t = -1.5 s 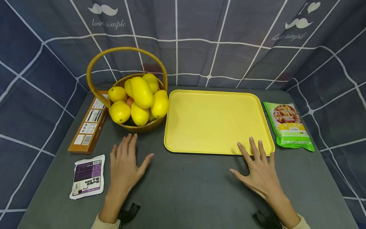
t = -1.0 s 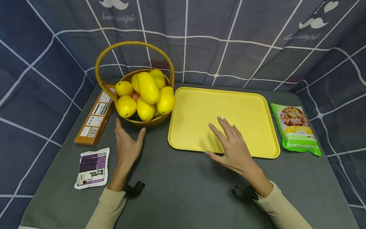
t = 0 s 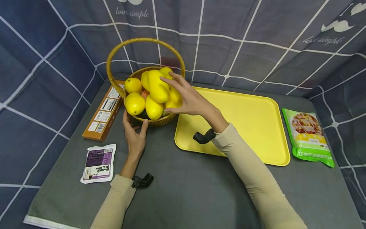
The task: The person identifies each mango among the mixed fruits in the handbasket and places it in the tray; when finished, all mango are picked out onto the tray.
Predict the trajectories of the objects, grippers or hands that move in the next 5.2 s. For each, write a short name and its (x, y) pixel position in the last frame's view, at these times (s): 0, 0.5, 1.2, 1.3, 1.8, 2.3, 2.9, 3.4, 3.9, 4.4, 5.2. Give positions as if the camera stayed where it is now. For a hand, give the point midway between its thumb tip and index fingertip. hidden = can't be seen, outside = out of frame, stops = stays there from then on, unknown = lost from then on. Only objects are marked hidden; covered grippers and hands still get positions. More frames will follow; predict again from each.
yellow mango: (158, 86) (158, 86) (158, 86) (158, 86) (158, 86) (160, 88) (173, 87) (199, 90) (199, 98) (196, 99) (195, 99)
right hand: (161, 94) (154, 92) (155, 91) (155, 91) (156, 92) (157, 93) (172, 93) (196, 96) (195, 100) (192, 102) (191, 101)

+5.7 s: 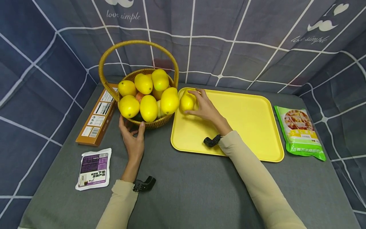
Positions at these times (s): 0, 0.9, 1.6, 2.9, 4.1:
yellow mango: (169, 101) (170, 101) (170, 101) (200, 98) (205, 102)
right hand: (185, 101) (165, 102) (165, 103) (197, 102) (203, 104)

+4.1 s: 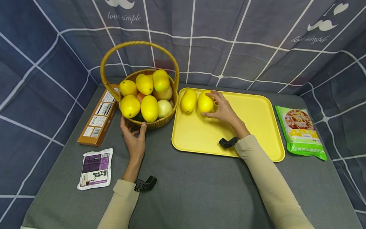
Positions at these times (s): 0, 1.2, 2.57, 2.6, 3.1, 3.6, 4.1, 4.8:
yellow mango: (150, 108) (150, 108) (149, 109) (149, 108) (149, 109) (151, 108) (158, 108) (181, 116)
right hand: (204, 104) (204, 105) (146, 110) (146, 110) (144, 111) (147, 110) (155, 112) (177, 119)

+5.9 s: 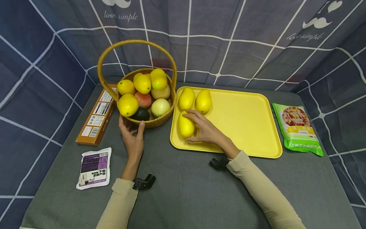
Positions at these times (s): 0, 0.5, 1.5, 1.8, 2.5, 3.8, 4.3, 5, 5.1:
yellow mango: (128, 105) (128, 105) (128, 105) (128, 105) (128, 105) (128, 105) (131, 105) (143, 106) (144, 106)
right hand: (183, 129) (180, 131) (182, 130) (182, 129) (146, 110) (120, 106) (125, 107) (139, 111) (140, 111)

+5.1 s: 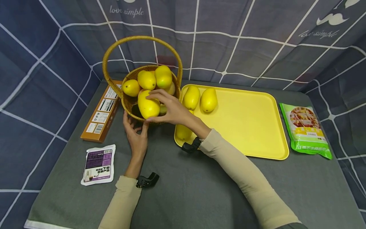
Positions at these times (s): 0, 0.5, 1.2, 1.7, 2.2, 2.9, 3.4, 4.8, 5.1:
yellow mango: (149, 104) (159, 106) (181, 102) (207, 96) (224, 97) (226, 101) stops
right hand: (145, 109) (156, 111) (179, 107) (205, 100) (222, 100) (224, 104) (224, 104) (197, 88) (173, 87)

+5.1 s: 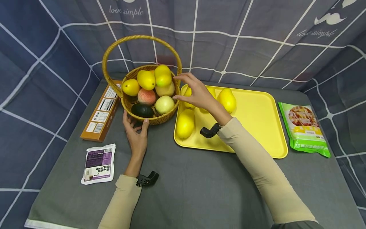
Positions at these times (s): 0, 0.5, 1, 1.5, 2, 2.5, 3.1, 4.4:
yellow mango: (163, 76) (162, 76) (161, 76) (161, 76) (163, 80) (165, 84) (171, 90) (205, 124)
right hand: (173, 87) (154, 82) (153, 79) (154, 80) (157, 85) (159, 88) (166, 96) (201, 130)

